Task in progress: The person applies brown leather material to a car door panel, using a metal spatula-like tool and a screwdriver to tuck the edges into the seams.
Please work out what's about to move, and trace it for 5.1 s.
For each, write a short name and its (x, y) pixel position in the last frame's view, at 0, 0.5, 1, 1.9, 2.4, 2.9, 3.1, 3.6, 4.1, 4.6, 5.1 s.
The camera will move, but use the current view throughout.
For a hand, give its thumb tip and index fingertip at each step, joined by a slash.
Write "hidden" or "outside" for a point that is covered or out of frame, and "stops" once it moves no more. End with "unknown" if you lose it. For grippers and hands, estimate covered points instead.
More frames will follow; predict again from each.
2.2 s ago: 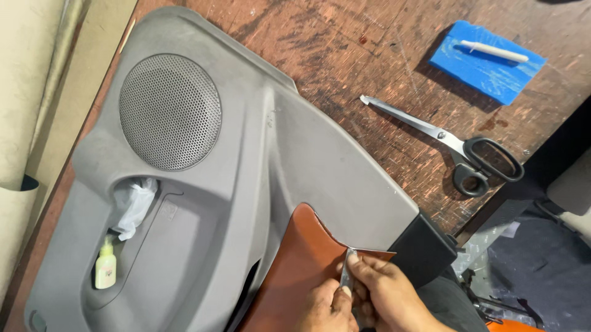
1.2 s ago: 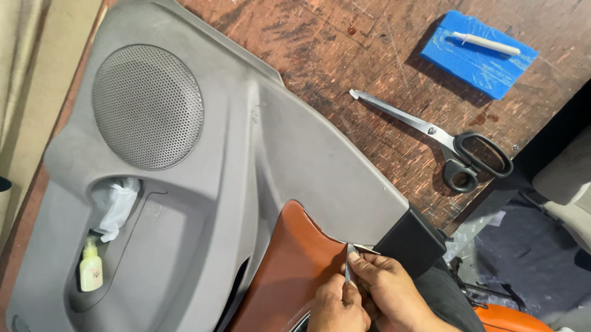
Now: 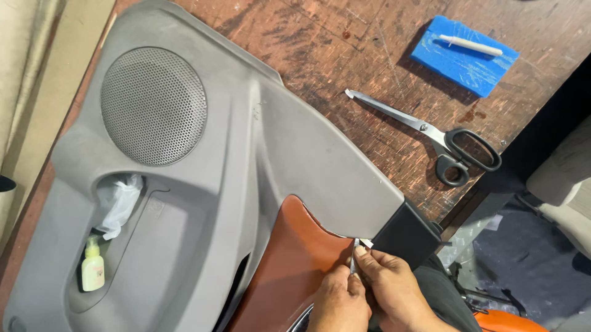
flat metal spatula tool: (352, 275) (345, 271) (342, 268) (335, 270) (330, 263) (329, 267) (325, 269) (324, 257) (307, 268) (312, 254) (311, 254)
left hand: (354, 276)/(354, 274) (346, 277)/(349, 291) (341, 271)/(343, 284) (335, 269)/(338, 285) (331, 262)/(332, 274) (330, 264)/(335, 283) (324, 274)/(329, 293) (324, 252)/(327, 269) (305, 269)/(310, 283) (316, 249)/(318, 269) (312, 257)/(313, 275)
right hand: (360, 245)/(348, 259) (352, 247)/(348, 266) (350, 242)/(347, 263) (342, 241)/(339, 262) (339, 237)/(339, 260) (340, 236)/(338, 259) (336, 241)/(335, 264) (334, 230)/(331, 250) (327, 246)/(326, 267) (330, 228)/(329, 248) (329, 233)/(327, 252)

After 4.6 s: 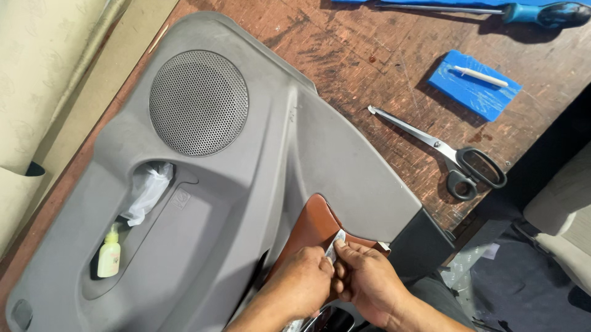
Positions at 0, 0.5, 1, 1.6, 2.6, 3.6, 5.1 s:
flat metal spatula tool: (325, 264) (324, 264) (322, 260) (314, 264) (314, 257) (308, 254) (346, 282)
left hand: (330, 258)/(330, 279) (326, 266)/(325, 284) (326, 259)/(323, 279) (321, 257)/(323, 273) (326, 247)/(321, 266) (320, 243)/(317, 262) (342, 288)/(339, 296)
right hand: (343, 241)/(341, 260) (342, 246)/(340, 263) (339, 241)/(333, 256) (340, 240)/(335, 258) (340, 234)/(334, 250) (334, 228)/(327, 248) (362, 268)/(357, 278)

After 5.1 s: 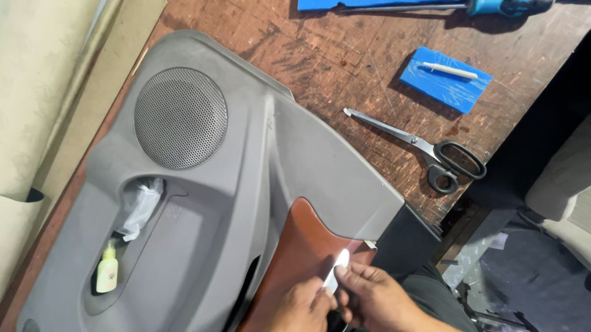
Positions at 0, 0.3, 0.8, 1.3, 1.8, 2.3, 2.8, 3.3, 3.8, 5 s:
flat metal spatula tool: (328, 286) (350, 284) (356, 281) (365, 276) (366, 283) (372, 279) (370, 278) (366, 271) (367, 277) (369, 275)
left hand: (324, 292)/(323, 301) (346, 288)/(347, 301) (355, 278)/(358, 297) (367, 271)/(372, 285) (370, 282)/(376, 296) (373, 277)/(380, 291) (372, 276)/(378, 285) (370, 267)/(379, 274) (369, 281)/(373, 293) (372, 271)/(378, 276)
right hand: (340, 271)/(337, 281) (362, 265)/(358, 283) (367, 257)/(365, 276) (371, 247)/(365, 264) (372, 252)/(371, 275) (379, 249)/(377, 269) (376, 245)/(373, 261) (373, 241)/(367, 256) (374, 253)/(370, 271) (374, 240)/(368, 257)

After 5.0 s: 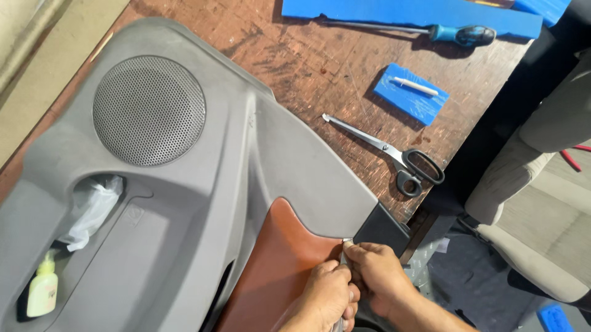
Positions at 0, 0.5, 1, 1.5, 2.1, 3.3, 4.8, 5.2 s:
flat metal spatula tool: (344, 276) (336, 276) (343, 274) (339, 272) (340, 270) (342, 272) (345, 243) (336, 271)
left hand: (347, 271)/(353, 275) (342, 275)/(348, 284) (344, 276)/(347, 289) (340, 273)/(343, 288) (342, 267)/(346, 284) (347, 266)/(347, 281) (318, 311)/(289, 265) (354, 258)/(350, 247)
right hand: (349, 241)/(342, 258) (345, 256)/(341, 268) (350, 256)/(350, 273) (348, 254)/(344, 270) (349, 248)/(347, 265) (353, 248)/(352, 265) (353, 228)/(357, 228) (311, 268)/(322, 270)

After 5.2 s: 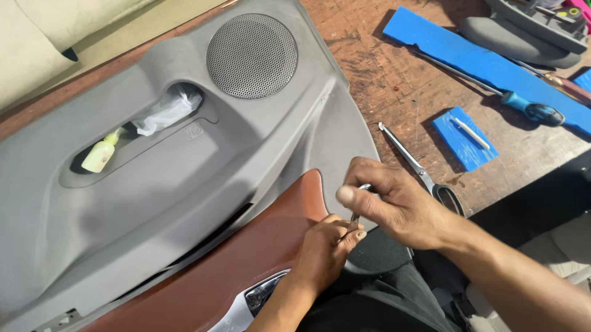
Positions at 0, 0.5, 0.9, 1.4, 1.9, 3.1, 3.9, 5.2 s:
flat metal spatula tool: (358, 207) (353, 211) (351, 205) (351, 204) (339, 204) hidden (400, 198) (364, 209)
left hand: (361, 234)/(360, 228) (354, 235)/(344, 241) (353, 230)/(345, 236) (353, 233)/(343, 241) (356, 230)/(345, 234) (346, 227)/(346, 217) (364, 235)/(351, 221) (350, 232)/(342, 232)
right hand: (345, 192)/(346, 206) (354, 177)/(370, 205) (349, 181)/(365, 206) (342, 170)/(357, 192) (326, 178)/(346, 200) (315, 224)/(330, 236) (399, 189)/(390, 196) (356, 198)/(365, 212)

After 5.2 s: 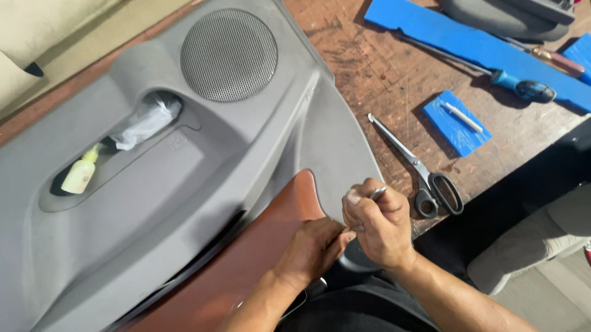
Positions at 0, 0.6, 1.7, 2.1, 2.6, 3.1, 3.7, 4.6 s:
flat metal spatula tool: (364, 210) (355, 202) (351, 207) (347, 206) (369, 197) (349, 207) (389, 254) (341, 249)
left hand: (351, 234)/(343, 234) (348, 232)/(339, 234) (342, 239)/(338, 234) (345, 240)/(339, 238) (356, 225)/(352, 219) (351, 235)/(346, 226) (337, 235)/(364, 245) (344, 249)/(347, 261)
right hand: (354, 199)/(365, 213) (345, 192)/(356, 207) (340, 201)/(355, 215) (334, 200)/(346, 213) (359, 191)/(371, 207) (331, 210)/(344, 220) (381, 294)/(383, 297) (395, 247)/(394, 239)

